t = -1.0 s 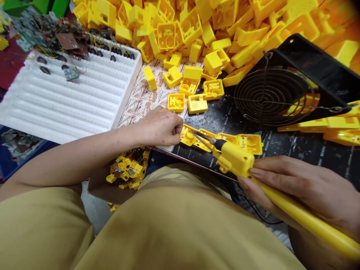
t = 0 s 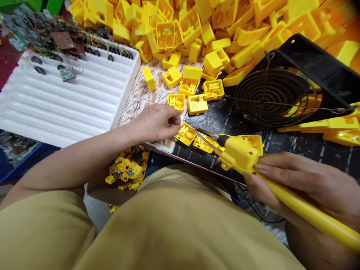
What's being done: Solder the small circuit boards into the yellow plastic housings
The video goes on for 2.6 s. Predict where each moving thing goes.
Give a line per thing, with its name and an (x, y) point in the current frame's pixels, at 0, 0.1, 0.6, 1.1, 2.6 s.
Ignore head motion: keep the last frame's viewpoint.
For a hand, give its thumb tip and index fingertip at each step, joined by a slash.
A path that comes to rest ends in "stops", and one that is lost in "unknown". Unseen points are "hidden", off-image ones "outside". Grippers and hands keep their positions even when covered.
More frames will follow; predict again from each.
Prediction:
yellow soldering gun: (240, 155) (231, 155) (223, 153) (234, 151) (221, 163)
right hand: (242, 172)/(246, 170) (241, 172)/(243, 168) (234, 168)/(239, 167) (236, 166)/(249, 168) (229, 182)/(234, 182)

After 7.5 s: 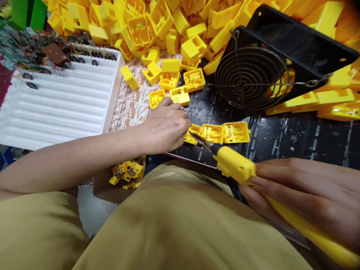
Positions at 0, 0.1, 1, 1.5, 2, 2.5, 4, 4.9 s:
yellow soldering gun: (235, 166) (241, 164) (240, 159) (240, 156) (224, 156) (246, 153) hidden (177, 118)
yellow plastic housing: (157, 98) (157, 98) (157, 98) (157, 98) (157, 98) (157, 98) hidden (152, 130)
yellow plastic housing: (179, 96) (179, 96) (179, 96) (179, 96) (179, 96) (179, 96) (178, 100) (178, 117)
left hand: (182, 133)/(177, 134) (181, 133)/(176, 134) (180, 125)/(179, 128) (181, 125)/(180, 127) (181, 127)/(178, 129) (181, 126)/(177, 128) (171, 113)/(177, 95) (168, 141)/(171, 117)
right hand: (237, 192)/(240, 189) (250, 184)/(258, 183) unknown

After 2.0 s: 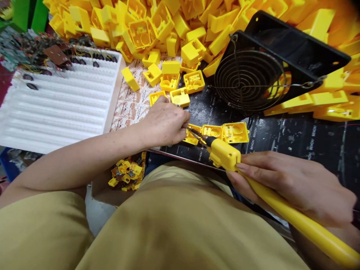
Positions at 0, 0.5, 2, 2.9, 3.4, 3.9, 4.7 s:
yellow soldering gun: (224, 155) (245, 153) hidden (178, 119) (194, 103) (180, 111) (190, 111)
yellow plastic housing: (157, 97) (157, 97) hidden (153, 131) (147, 124) stops
yellow plastic housing: (179, 97) (179, 97) (178, 102) (178, 118) (178, 128) (169, 135) (164, 142)
small wired circuit board: hidden hidden hidden hidden hidden outside (167, 133)
left hand: (181, 128)/(178, 130) (181, 127)/(177, 129) (171, 114)/(177, 97) (168, 142)/(171, 118) (56, 57)/(55, 63) outside (162, 136)/(173, 125)
right hand: (232, 167)/(239, 173) (244, 171)/(251, 172) unknown

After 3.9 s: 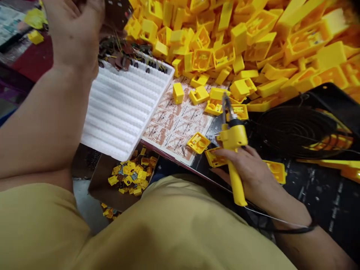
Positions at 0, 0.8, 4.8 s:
yellow soldering gun: (233, 138) (267, 148) (306, 185)
yellow plastic housing: (215, 157) (230, 165) (230, 165)
small wired circuit board: (117, 11) (229, 159) hidden
left hand: outside/(110, 15) (226, 161)/(232, 152) (198, 148)/(196, 150)
right hand: (215, 168)/(216, 156) (229, 168)/(246, 167) (317, 196)/(335, 179)

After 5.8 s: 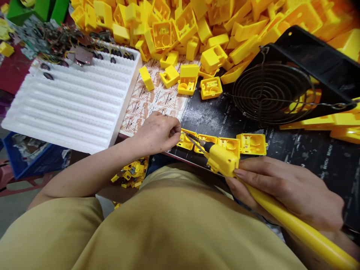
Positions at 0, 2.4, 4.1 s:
yellow soldering gun: (223, 161) (264, 134) (278, 184)
left hand: (176, 133)/(176, 135) (181, 111)/(184, 107) (191, 146)/(189, 147)
right hand: (228, 173)/(233, 177) (214, 168)/(214, 163) (276, 198)/(301, 179)

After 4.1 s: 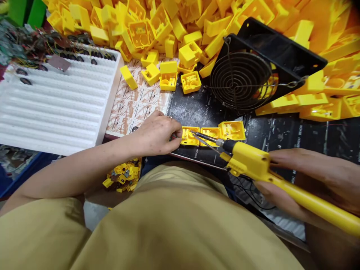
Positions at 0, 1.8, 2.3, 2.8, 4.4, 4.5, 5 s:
yellow soldering gun: (249, 162) (237, 154) (227, 155) (274, 125) (187, 117) (187, 116) (191, 116)
yellow plastic housing: (210, 137) (210, 137) (210, 137) (210, 137) (179, 130) (179, 130) (182, 131)
left hand: (176, 139)/(176, 141) (180, 129)/(177, 132) stops
right hand: (250, 176)/(264, 152) (247, 164)/(258, 153) (238, 176)/(248, 173) (240, 161)/(242, 140) (187, 134)/(172, 125) (187, 134)/(172, 125) (186, 135)/(179, 130)

